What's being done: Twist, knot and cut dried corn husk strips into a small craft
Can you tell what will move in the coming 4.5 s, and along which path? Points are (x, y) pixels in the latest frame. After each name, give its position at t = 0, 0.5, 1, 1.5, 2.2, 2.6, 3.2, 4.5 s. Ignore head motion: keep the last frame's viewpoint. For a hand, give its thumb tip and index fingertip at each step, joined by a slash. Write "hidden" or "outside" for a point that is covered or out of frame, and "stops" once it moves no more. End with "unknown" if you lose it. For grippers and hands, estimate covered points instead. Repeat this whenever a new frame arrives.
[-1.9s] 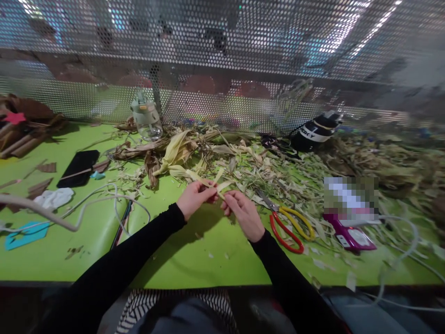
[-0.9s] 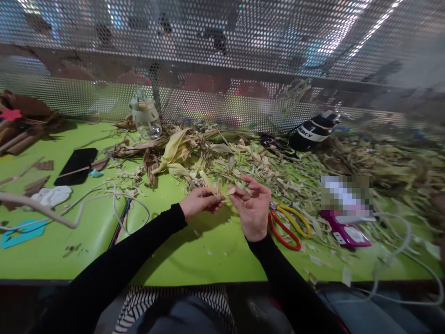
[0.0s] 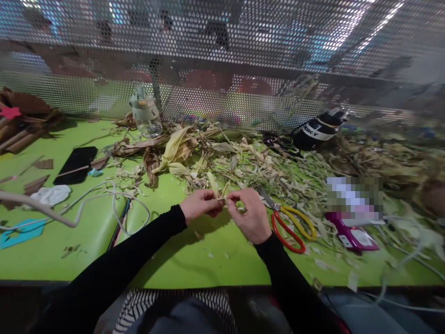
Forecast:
right hand: (229, 199)/(227, 201) (224, 199)/(226, 204) (229, 197)/(227, 198) (226, 199)/(224, 199) (229, 197)/(230, 187) (228, 198)/(228, 197) (227, 197)/(224, 196) (227, 200)/(228, 201)

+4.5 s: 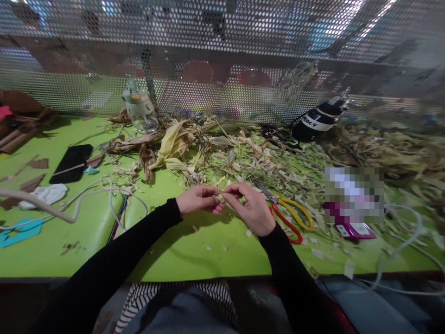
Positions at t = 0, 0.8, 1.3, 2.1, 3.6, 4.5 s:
left hand: (225, 201)/(226, 199) (226, 202)/(226, 202) (225, 202)/(224, 202) (226, 204)/(223, 207) (224, 201)/(221, 181) (226, 192)/(224, 188)
right hand: (224, 194)/(225, 194) (224, 198)/(223, 201) (226, 197)/(222, 196) (224, 198)/(223, 197) (219, 201)/(219, 194) (230, 186)/(223, 184)

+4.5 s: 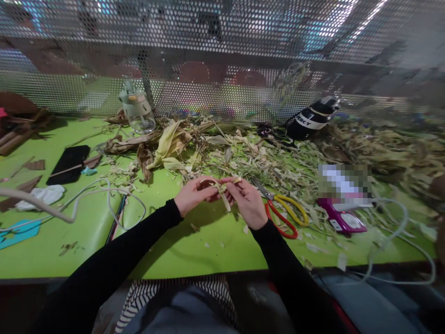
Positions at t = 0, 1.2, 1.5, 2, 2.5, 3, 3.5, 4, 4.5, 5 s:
knotted pale corn husk strips: (221, 187) (215, 182) (221, 191) (225, 208) (221, 189) (224, 191) (217, 186) (216, 182) stops
left hand: (223, 189)/(221, 186) (220, 186)/(217, 184) (223, 198)/(222, 203) (228, 212)/(223, 222) (217, 183)/(221, 189) (222, 193)/(224, 198) (219, 190)/(218, 189) (217, 182)/(216, 183) stops
right hand: (227, 184)/(220, 182) (223, 190)/(224, 199) (225, 187)/(225, 179) (217, 194)/(218, 197) (235, 176)/(230, 175) (227, 181)/(225, 188) (218, 190)/(219, 196) (221, 187)/(225, 191) (210, 198)/(215, 209) (222, 186)/(220, 188)

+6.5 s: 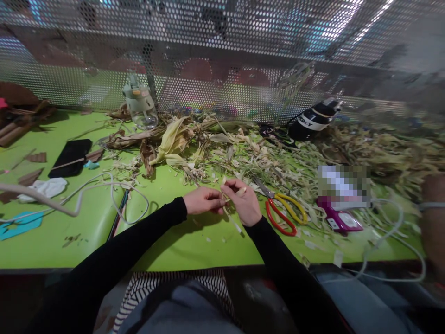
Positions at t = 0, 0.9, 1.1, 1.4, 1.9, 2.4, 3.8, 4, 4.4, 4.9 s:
knotted pale corn husk strips: (225, 197) (222, 186) (215, 179) (213, 177) (219, 181) (212, 174) (215, 185) (219, 182) (222, 192) (221, 193)
left hand: (230, 203)/(225, 208) (221, 186)/(221, 191) (212, 177)/(219, 180) (214, 176)/(219, 177) (222, 186)/(222, 184) (212, 177)/(212, 174) (225, 196)/(220, 196) (224, 186)/(228, 191) (229, 193)/(224, 203) (229, 190)/(225, 198)
right hand: (221, 184)/(224, 187) (228, 179)/(224, 185) (227, 179)/(224, 180) (216, 190)/(214, 184) (222, 183)/(222, 184) (218, 187)/(218, 187) (219, 188)/(216, 187) (222, 186)/(219, 186) (222, 186)/(219, 185) (225, 189)/(223, 188)

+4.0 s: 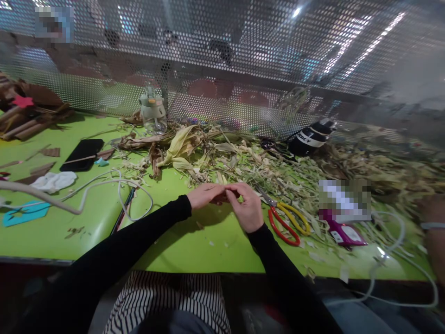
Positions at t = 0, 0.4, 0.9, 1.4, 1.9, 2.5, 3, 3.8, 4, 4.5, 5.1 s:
knotted pale corn husk strips: (224, 186) (226, 196) (225, 196) (223, 195) (223, 199) (222, 202) (223, 204) (223, 196) (225, 189) (221, 184) (224, 187)
left hand: (228, 189)/(231, 196) (234, 197)/(227, 206) (233, 193)/(229, 201) (224, 194)/(224, 198) (222, 203)/(225, 203) (222, 207)/(223, 207) (223, 210)/(225, 208) (228, 204)/(230, 201) (227, 190)/(228, 189) (223, 181)/(225, 177) (227, 191)/(224, 190)
right hand: (227, 190)/(223, 189) (227, 190)/(224, 189) (229, 193)/(227, 191) (227, 195)/(227, 197) (227, 198)/(225, 201) (225, 201)/(224, 204) (227, 202)/(229, 207) (227, 194)/(227, 196) (232, 190)/(232, 194) (221, 197)/(223, 207) (235, 184)/(230, 185)

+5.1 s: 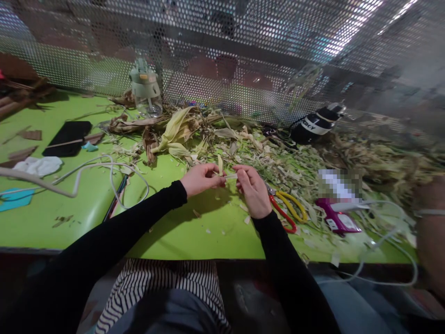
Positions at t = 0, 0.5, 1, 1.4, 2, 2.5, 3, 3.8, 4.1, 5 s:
knotted pale corn husk strips: (224, 174) (228, 178) (221, 173) (224, 172) (221, 169) (222, 177) (227, 184) (219, 175) (224, 179) (228, 186)
left hand: (227, 178)/(224, 178) (226, 176)/(227, 179) (227, 176)/(228, 173) (225, 175)/(226, 174) (223, 175)/(221, 171) (216, 175)/(222, 177) (229, 188)/(228, 192) (223, 177)/(222, 178) (223, 180)/(224, 184) (226, 193)/(226, 195)
right hand: (236, 171)/(231, 172) (237, 172)/(238, 175) (209, 192)/(214, 202) (224, 177)/(226, 183) (223, 181)/(226, 193) (231, 173)/(224, 177) (230, 175)/(232, 182) (220, 183)/(223, 191) (218, 188)/(225, 199) (229, 177)/(229, 185)

